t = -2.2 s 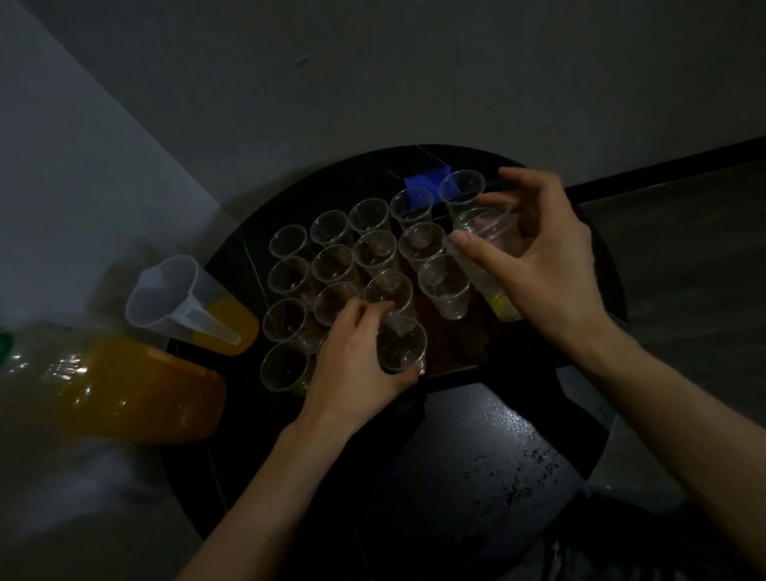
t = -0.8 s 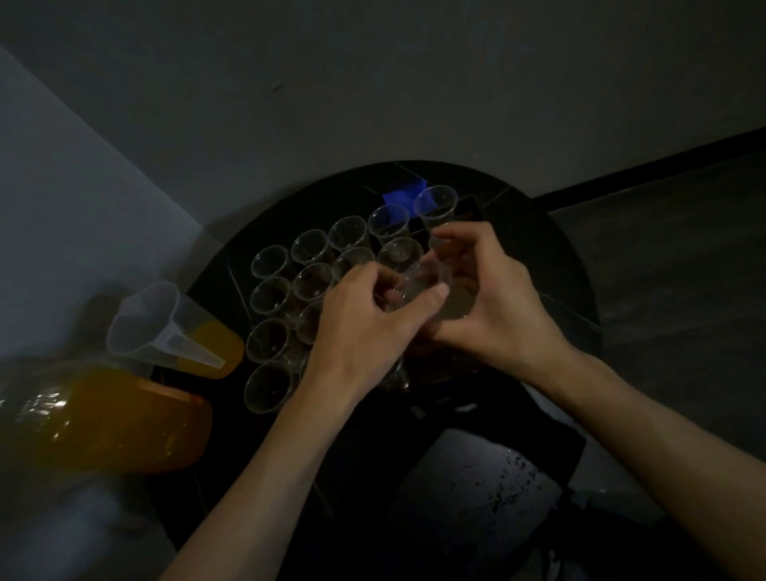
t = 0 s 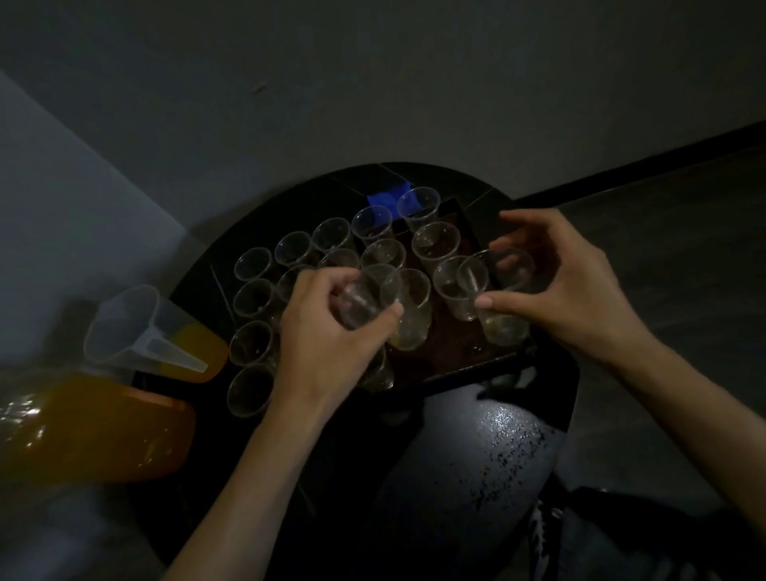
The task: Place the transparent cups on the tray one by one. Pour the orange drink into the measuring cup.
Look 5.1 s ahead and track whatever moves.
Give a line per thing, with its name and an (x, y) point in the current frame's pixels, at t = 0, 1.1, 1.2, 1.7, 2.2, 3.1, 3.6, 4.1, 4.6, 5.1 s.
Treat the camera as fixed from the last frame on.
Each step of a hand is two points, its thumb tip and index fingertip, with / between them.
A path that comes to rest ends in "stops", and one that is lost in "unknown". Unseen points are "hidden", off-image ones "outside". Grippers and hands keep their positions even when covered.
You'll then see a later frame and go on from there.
transparent plastic cup: (369, 300) (429, 341) stops
transparent plastic cup: (499, 287) (490, 322) (489, 323) (486, 322) (486, 321) (483, 324) stops
large orange drink bottle with green handle: (90, 425) (90, 425) (90, 425) (90, 425) (90, 425) (90, 425) (90, 425) (90, 425) (90, 425) (103, 415)
left hand: (399, 308)/(370, 276) (457, 360)/(412, 320) (457, 359)/(411, 320) (458, 356)/(410, 315) (446, 358)/(403, 305) (448, 362)/(403, 307) (384, 340)/(344, 291) (111, 454)/(129, 387) (69, 557)/(60, 483) (66, 501)/outside
right hand: (480, 306)/(502, 212) (480, 360)/(472, 269) (480, 361)/(472, 269) (479, 359)/(472, 268) (480, 359)/(472, 266) (478, 362)/(471, 264) (487, 359)/(488, 243) (400, 381)/(415, 244) (139, 457)/(142, 292) outside

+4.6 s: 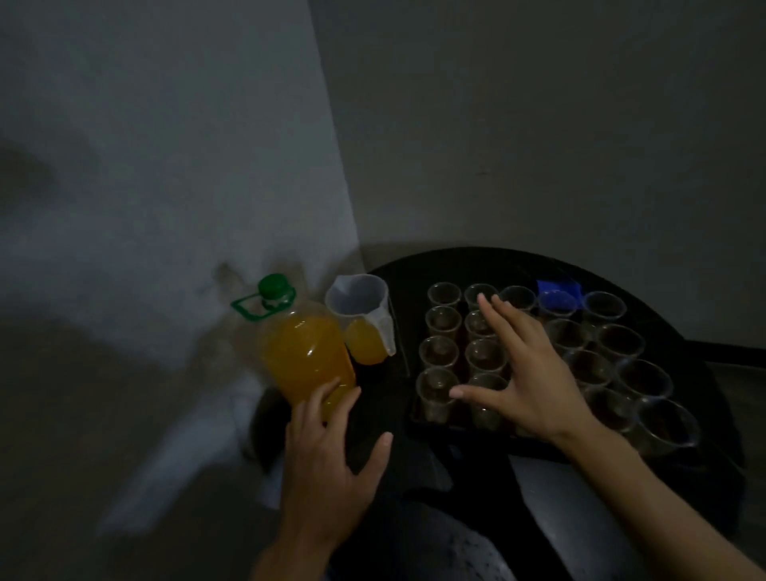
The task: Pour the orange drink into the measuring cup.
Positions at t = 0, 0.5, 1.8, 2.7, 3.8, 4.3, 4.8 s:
large orange drink bottle with green handle: (304, 351) (310, 353) (331, 348) (331, 345) (315, 348) (310, 347) (305, 346)
green bottle cap: (274, 286) (274, 286) (276, 285) (266, 249) (394, 462) stops
left hand: (387, 432)/(361, 383) (323, 399)/(271, 368) (338, 389)/(286, 362) (335, 381)/(277, 357) (333, 381)/(275, 359) unknown
right hand: (455, 390)/(483, 291) (306, 362)/(323, 275) (283, 295)/(262, 292) (262, 267)/(254, 241) (392, 490)/(401, 446) (258, 337)/(255, 296) (273, 309)/(271, 301)

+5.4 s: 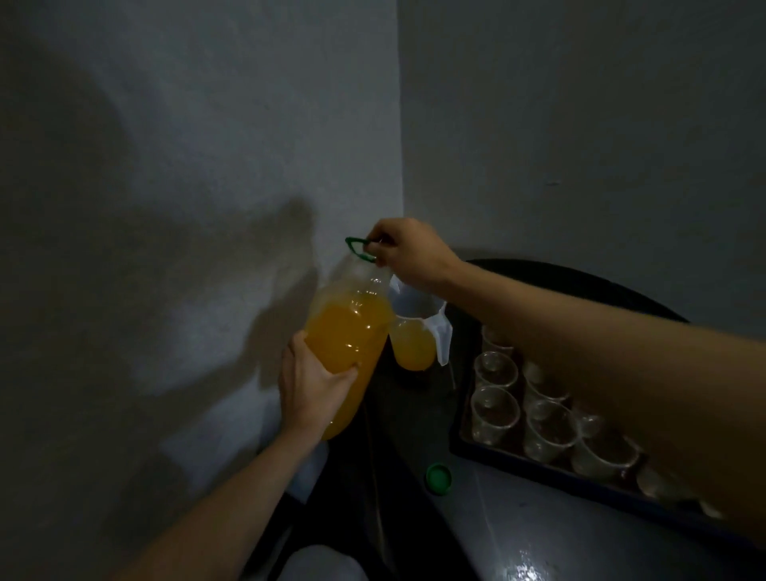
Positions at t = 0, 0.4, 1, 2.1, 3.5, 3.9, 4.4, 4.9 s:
large orange drink bottle with green handle: (347, 339) (344, 339) (342, 350) (327, 355) (321, 349) stops
left hand: (363, 366)/(307, 330) (355, 355)/(317, 313) (350, 361)/(322, 318) (345, 367)/(319, 335) (332, 359)/(311, 310) (335, 359)/(313, 313) (335, 358)/(314, 322) (339, 357)/(319, 316)
right hand: (371, 243)/(369, 243) (402, 234)/(397, 236) (419, 264)/(409, 257) (415, 284)/(405, 274) (411, 283)/(400, 268) stops

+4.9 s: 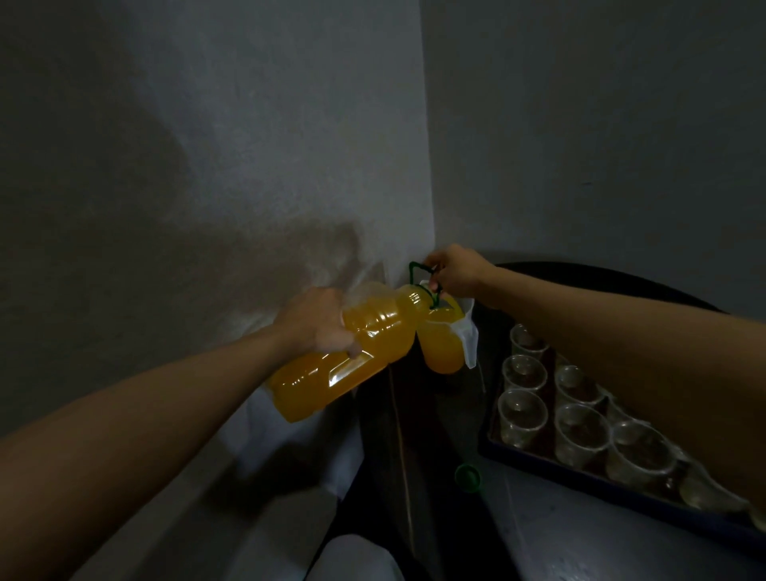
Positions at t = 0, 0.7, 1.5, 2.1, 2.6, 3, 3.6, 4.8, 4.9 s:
large orange drink bottle with green handle: (351, 347) (342, 342) (337, 335) (349, 336) (375, 342) (396, 364) (385, 368) (392, 365) (393, 365)
left hand: (365, 357)/(347, 319) (358, 348)/(338, 316) (350, 339)/(331, 297) (364, 342)/(339, 295) (392, 356)/(343, 323) (420, 383)/(368, 361) (423, 388)/(371, 375) (425, 391)/(340, 336) (426, 390)/(339, 337)
right hand: (438, 286)/(425, 269) (434, 279)/(421, 264) (427, 274)/(415, 255) (432, 265)/(419, 249) (409, 241)/(395, 228) (388, 281)/(376, 269) (383, 337)/(361, 317) (457, 485)/(461, 460) (463, 486)/(460, 462)

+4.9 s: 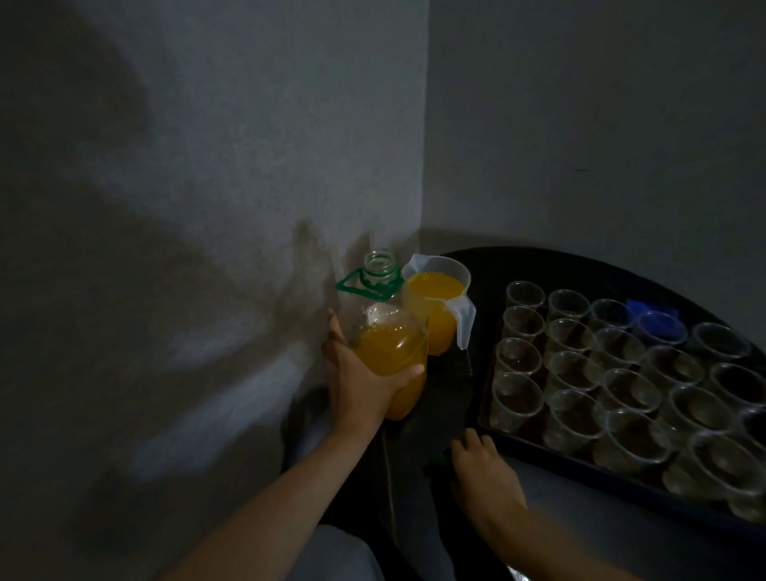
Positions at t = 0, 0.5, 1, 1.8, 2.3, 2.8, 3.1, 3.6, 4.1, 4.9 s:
green bottle cap: (458, 463) (458, 463) (431, 438) (378, 247) (376, 253) (374, 254) (375, 252) (371, 253) (369, 254) (376, 255)
left hand: (424, 370)/(328, 308) (427, 353)/(333, 290) (418, 350)/(344, 296) stops
right hand: (452, 473)/(448, 447) (413, 467)/(422, 412) (414, 437)/(429, 422) (366, 255)/(372, 229) (365, 272)/(371, 242) (369, 275)/(367, 243) (381, 280)/(363, 247) (366, 276)/(366, 241) (360, 277)/(376, 247) (379, 282)/(363, 253)

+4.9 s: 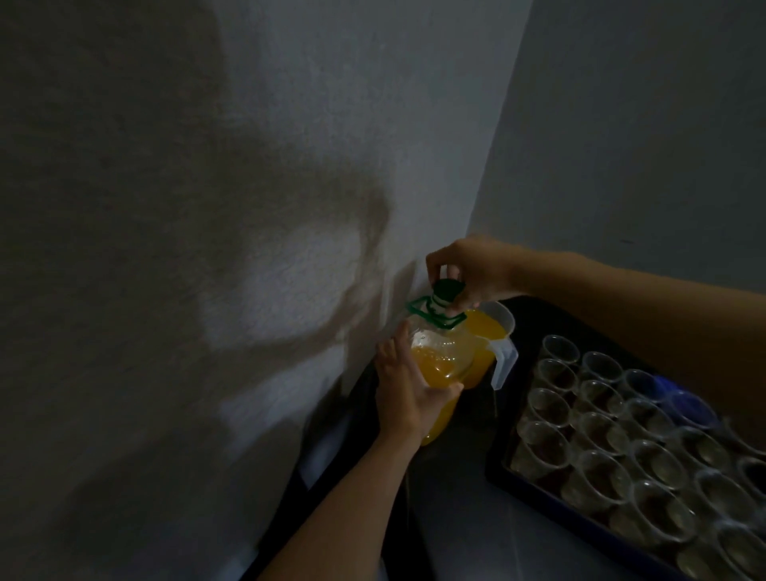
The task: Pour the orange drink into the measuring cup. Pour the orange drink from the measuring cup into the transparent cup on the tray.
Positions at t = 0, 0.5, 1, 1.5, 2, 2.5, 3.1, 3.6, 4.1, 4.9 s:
translucent plastic measuring cup: (483, 340) (483, 340) (483, 340) (483, 340) (483, 340) (494, 327) (508, 325) (547, 300) (661, 296) outside
left hand: (462, 382)/(402, 317) (465, 384)/(406, 319) (465, 384)/(405, 319) (482, 387)/(393, 312) (515, 415)/(495, 387) (507, 379)/(474, 356) (522, 363)/(483, 344) (544, 347)/(504, 319) (585, 283)/(576, 283) (670, 342)/(661, 343)
right hand: (447, 315)/(435, 286) (448, 307)/(433, 289) (419, 295)/(465, 294) (448, 257)/(478, 291) (500, 331)/(515, 343) (499, 320)/(491, 351) (510, 325)/(501, 337) (549, 290)/(546, 304) (672, 274)/(659, 279) outside

